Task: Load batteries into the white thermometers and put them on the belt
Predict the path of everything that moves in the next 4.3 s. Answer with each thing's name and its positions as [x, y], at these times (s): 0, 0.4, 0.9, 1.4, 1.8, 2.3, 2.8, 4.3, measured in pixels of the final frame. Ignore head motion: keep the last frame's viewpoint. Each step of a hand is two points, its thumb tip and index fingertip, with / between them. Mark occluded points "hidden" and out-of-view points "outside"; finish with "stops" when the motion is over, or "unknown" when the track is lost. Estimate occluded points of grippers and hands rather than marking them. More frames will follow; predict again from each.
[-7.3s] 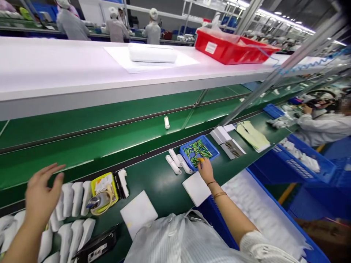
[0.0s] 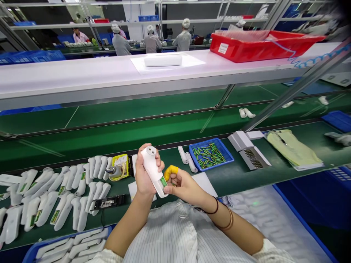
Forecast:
white thermometer: [155, 172] [152, 172] [148, 170] [156, 164] [137, 176] [61, 232] hidden hidden
white thermometer: [183, 154] [183, 154] [183, 154] [183, 154] [183, 154] [183, 154] [183, 154] [148, 168]
left hand: [142, 150]/[150, 147] [136, 154]/[142, 149] [132, 157]/[137, 151] [152, 160]/[153, 149] [119, 177]/[132, 166] [62, 226]/[60, 228] [73, 195]/[70, 190] [133, 152]/[141, 149]
right hand: [162, 191]/[167, 181] [170, 179]/[169, 169] [153, 189]/[155, 178] [166, 174]/[162, 168] [161, 171]/[156, 172] unknown

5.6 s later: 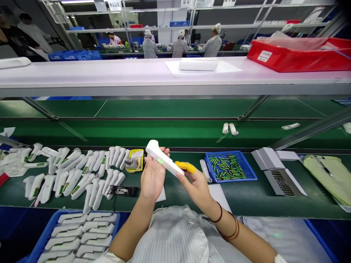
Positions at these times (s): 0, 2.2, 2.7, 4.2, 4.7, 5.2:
white thermometer: [225, 128] [225, 128] [217, 121] [149, 167] [155, 162] [146, 172]
green batteries: hidden hidden hidden hidden [175, 168] [162, 176]
left hand: [150, 154]/[157, 147] [182, 139]/[185, 136] [209, 134]/[208, 131] [140, 159]/[141, 158] [143, 146]/[146, 139] [144, 150]/[147, 142]
right hand: [177, 175]/[174, 166] [217, 168]/[213, 169] [219, 171]/[211, 167] unknown

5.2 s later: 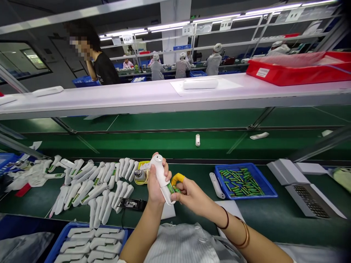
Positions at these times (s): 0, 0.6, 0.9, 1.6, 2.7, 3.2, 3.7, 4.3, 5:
white thermometer: [163, 179] [164, 182] [167, 170] [146, 186] hidden hidden hidden hidden hidden
white thermometer: [197, 140] [197, 140] [197, 140] [197, 140] [197, 140] [184, 122] [210, 107] [180, 160] [172, 172]
green batteries: hidden hidden hidden hidden hidden hidden [232, 174] [185, 176] [185, 183]
left hand: [154, 162]/[157, 155] [155, 165]/[159, 160] [155, 164]/[157, 153] [155, 186]/[162, 175] [103, 170]/[99, 167] [174, 142]/[172, 141] [168, 140]/[165, 138] [163, 149]/[170, 147] [155, 153]/[162, 151]
right hand: [170, 193]/[176, 189] [171, 187]/[171, 185] [180, 183]/[178, 174] [168, 191]/[161, 191] unknown

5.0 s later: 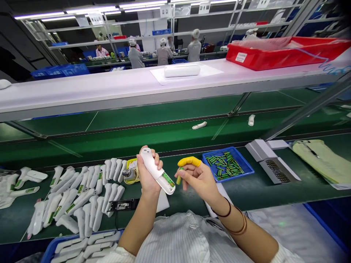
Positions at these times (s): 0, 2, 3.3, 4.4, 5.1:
white thermometer: [157, 171] [67, 195] hidden hidden hidden
white thermometer: [200, 125] [200, 125] [200, 125] [192, 105] [176, 150]
green batteries: hidden hidden hidden [215, 162] [178, 176]
left hand: [139, 152]/[147, 148] [101, 179]/[116, 173] [116, 151]/[118, 147] [175, 135]/[173, 135] [168, 164]/[156, 146]
right hand: [179, 169]/[178, 166] [159, 177]/[157, 178] [215, 173]/[214, 169] [217, 159]/[217, 162] [178, 181]/[181, 180]

